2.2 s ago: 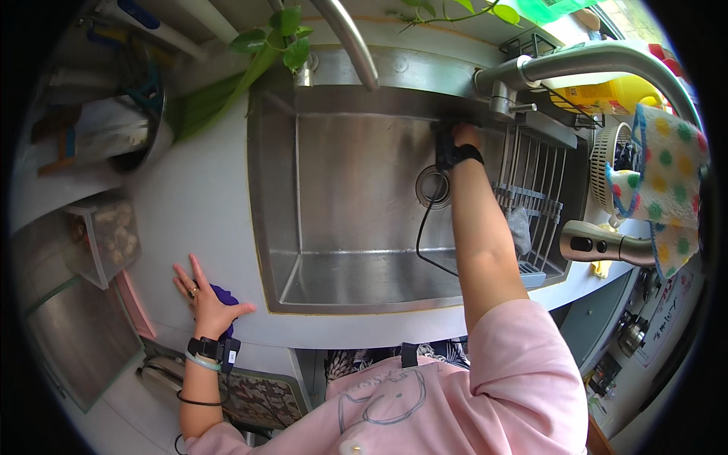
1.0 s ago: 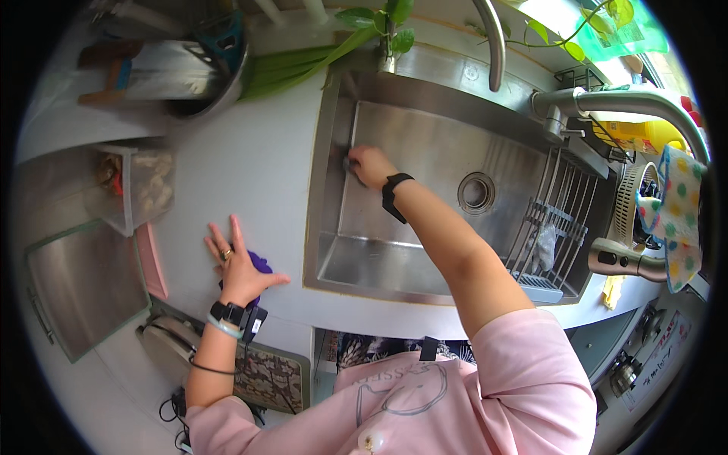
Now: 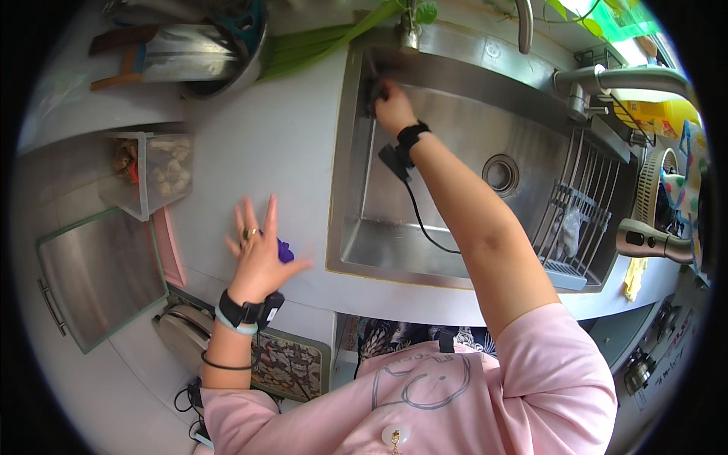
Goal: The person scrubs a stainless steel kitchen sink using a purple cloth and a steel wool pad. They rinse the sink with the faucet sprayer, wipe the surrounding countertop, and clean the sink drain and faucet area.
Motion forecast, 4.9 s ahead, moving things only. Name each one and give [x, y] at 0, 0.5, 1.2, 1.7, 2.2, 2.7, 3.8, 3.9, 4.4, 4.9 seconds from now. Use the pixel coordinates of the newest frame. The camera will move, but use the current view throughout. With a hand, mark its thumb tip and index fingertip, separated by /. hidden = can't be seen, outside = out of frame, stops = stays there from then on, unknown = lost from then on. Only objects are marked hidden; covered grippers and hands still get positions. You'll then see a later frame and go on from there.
steel wool pad: [379, 93] [364, 77] [352, 178] [367, 183] [398, 229] [486, 266] [541, 216] [518, 216] [502, 187] [544, 191]
steel faucet with pull-out sprayer: [640, 239] [640, 239] [640, 239] [640, 239] [640, 239] [640, 239] [588, 178] [562, 122] [518, 87] [553, 122]
left hand: [303, 265]/[272, 198] [300, 289]/[263, 222] unknown
right hand: [379, 96]/[377, 85] [368, 86]/[370, 68] [353, 183]/[355, 168] [372, 188]/[367, 187] [402, 236]/[393, 229] [490, 277]/[488, 270] [552, 211]/[548, 204] [532, 205]/[526, 198] [517, 177]/[505, 169] [552, 170]/[549, 158]

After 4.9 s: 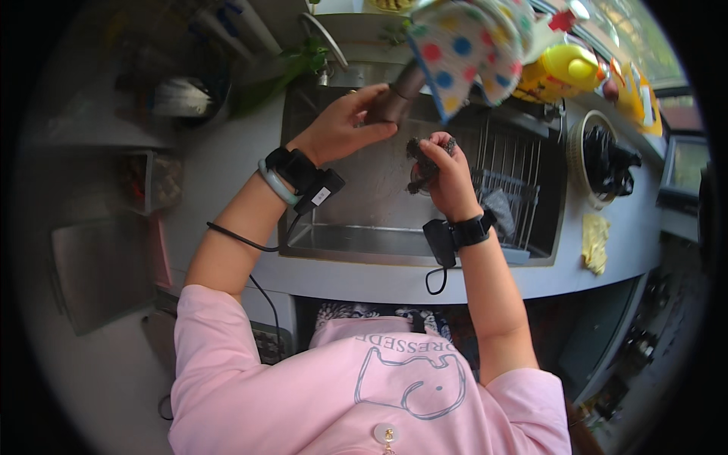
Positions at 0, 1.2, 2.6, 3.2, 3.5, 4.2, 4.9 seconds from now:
steel wool pad: [425, 162] [450, 154] [438, 156] [447, 159] [444, 158] [440, 155] [393, 82]
steel faucet with pull-out sprayer: [390, 105] [421, 130] [418, 130] [427, 137] [424, 137] [421, 133] [367, 70]
left hand: [394, 135]/[398, 95] [424, 148]/[417, 112] [424, 142]/[426, 110] [416, 118]/[430, 137] [420, 119]/[435, 134] [352, 128]/[364, 142] [319, 138]/[314, 123]
right hand: [425, 143]/[426, 137] [420, 154]/[435, 127] [410, 156]/[426, 125] [414, 160]/[430, 136] [413, 158]/[427, 127] [409, 156]/[423, 119] [361, 83]/[382, 76]

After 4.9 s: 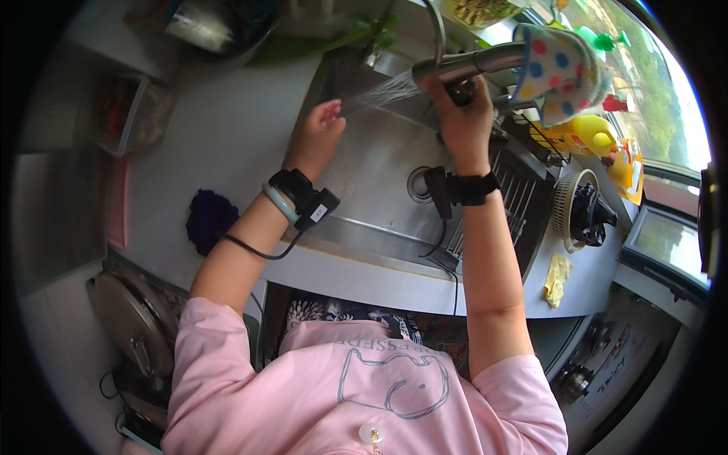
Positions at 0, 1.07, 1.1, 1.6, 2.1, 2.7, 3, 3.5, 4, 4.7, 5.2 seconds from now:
steel wool pad: [461, 92] [423, 107] [423, 107] [413, 90] [409, 110] [409, 131] [413, 143] [416, 157] [432, 179] [469, 215] [492, 232]
steel faucet with pull-out sprayer: [445, 72] [409, 87] [410, 87] [399, 69] [389, 93] [386, 116] [387, 132] [388, 149] [406, 172] [449, 208] [474, 225]
left hand: [344, 118]/[341, 100] [375, 117]/[361, 80] [367, 118]/[349, 83] [327, 140]/[317, 115] [306, 134]/[305, 114] [292, 146]/[297, 126] [278, 157]/[285, 138] [252, 180]/[256, 158] [238, 202]/[234, 178] [236, 205]/[199, 184] [233, 208]/[195, 189]
right hand: [432, 80]/[449, 82] [394, 94]/[402, 90] [394, 92]/[404, 88] [386, 73]/[395, 73] [378, 97]/[386, 100] [376, 124]/[381, 125] [378, 141]/[381, 142] [381, 158]/[383, 158] [399, 184]/[403, 179] [446, 223]/[451, 214] [471, 239]/[475, 229]

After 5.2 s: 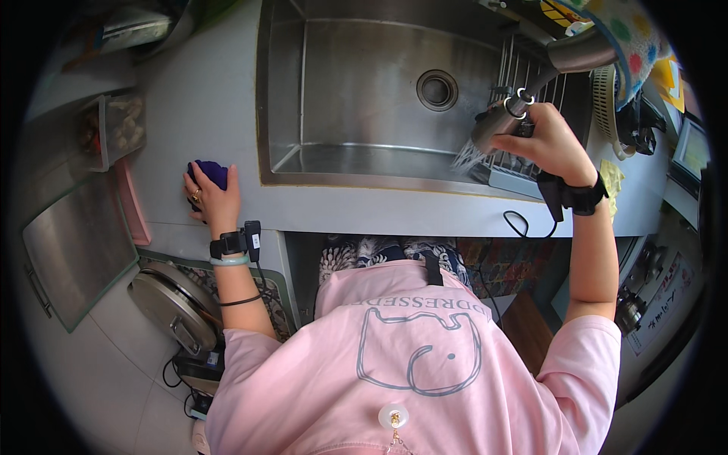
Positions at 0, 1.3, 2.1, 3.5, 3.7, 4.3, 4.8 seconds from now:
steel wool pad: [522, 130] hidden hidden [431, 51] [421, 63] [479, 110] [532, 98]
purple cloth: [208, 182] [212, 184] [233, 57] [262, 185] [262, 185] [251, 171] [248, 178]
steel faucet with pull-out sprayer: [497, 123] [434, 1] [505, 39] [407, 34] [395, 48] [451, 106] [502, 84]
left hand: [232, 168]/[192, 164] [243, 174]/[201, 162] [261, 48]/[238, 42] [298, 198]/[275, 174] [299, 197]/[276, 173] [282, 182]/[259, 155] [468, 154]/[454, 128]
right hand: [496, 141]/[500, 128] [419, 11]/outside [494, 48]/[500, 18] [393, 48]/[393, 13] [380, 64]/[378, 30] [449, 124]/[452, 113] [508, 103]/[504, 76]

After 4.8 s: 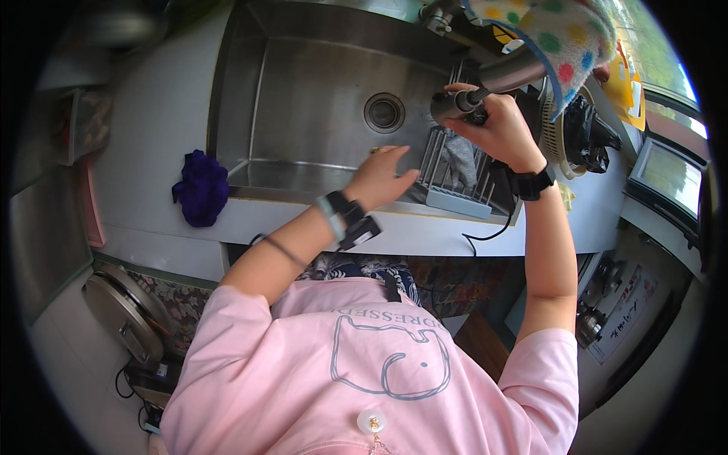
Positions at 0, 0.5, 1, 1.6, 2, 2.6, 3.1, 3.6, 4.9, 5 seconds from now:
steel wool pad: [477, 117] hidden hidden [467, 89] [439, 63] [442, 77] [455, 118] [402, 75] [381, 54] [394, 54]
steel faucet with pull-out sprayer: [450, 106] [474, 99] [474, 86] [449, 60] [413, 33] [412, 48] [436, 84] stops
gray sink drying rack: [464, 142] [465, 129] [427, 116] [312, 99] [314, 98] [325, 90] [326, 91] [327, 90] [303, 92] [305, 95]
left hand: [414, 173]/[403, 149] [427, 149]/[414, 122] [376, 136]/[369, 118] [264, 129]/[260, 117] [269, 131]/[265, 118] [281, 124]/[277, 112] [283, 127]/[285, 112] [277, 133]/[282, 114] [252, 154]/[243, 123] [248, 158]/[240, 122]
right hand: [453, 123]/[451, 98] [478, 119]/[472, 87] [471, 110]/[469, 73] [437, 77]/[448, 39] [405, 51]/[420, 18] [406, 72]/[423, 35] [455, 93]/[449, 83] [380, 54]/[386, 65] [370, 29]/[362, 36] [384, 34]/[375, 35]

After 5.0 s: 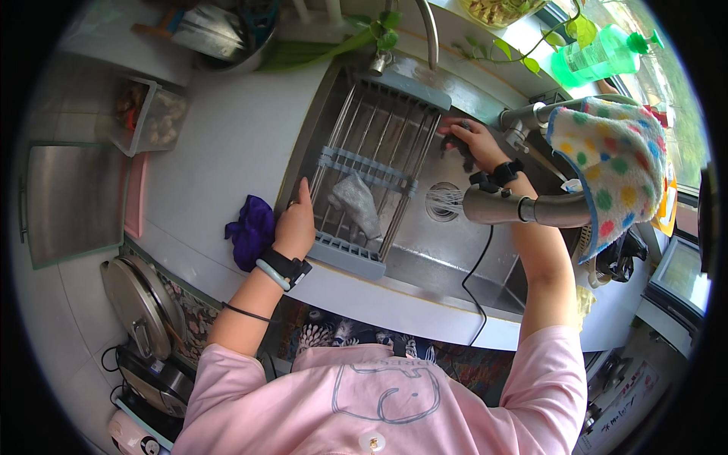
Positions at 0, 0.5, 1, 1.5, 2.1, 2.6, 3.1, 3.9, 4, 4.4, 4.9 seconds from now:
steel wool pad: [458, 147] [507, 225] [519, 211] [529, 215] [521, 218] [493, 127] [508, 148] [534, 191] [497, 174] [566, 205] [573, 194]
steel faucet with pull-out sprayer: [493, 205] [493, 202] [504, 181] [519, 186] [535, 187] [538, 197] [545, 209] [548, 204] [550, 205] [556, 219] hidden
left hand: [302, 214]/[302, 178] [312, 217]/[313, 188] [340, 218]/[339, 190] [427, 215]/[441, 172] [520, 217]/[534, 182] [534, 217]/[541, 171] [542, 232]/[548, 183] [539, 227]/[552, 182] [541, 228]/[552, 180] [549, 248]/[561, 200] [537, 257]/[548, 217]
right hand: [453, 125]/[444, 122] [485, 219]/[486, 186] [492, 194]/[518, 162] [504, 198]/[527, 171] [532, 210]/[529, 210] [490, 132]/[499, 125] [506, 149]/[517, 142] [526, 178]/[527, 179] [502, 172]/[504, 168] [550, 222]/[550, 222] [553, 217]/[557, 203]

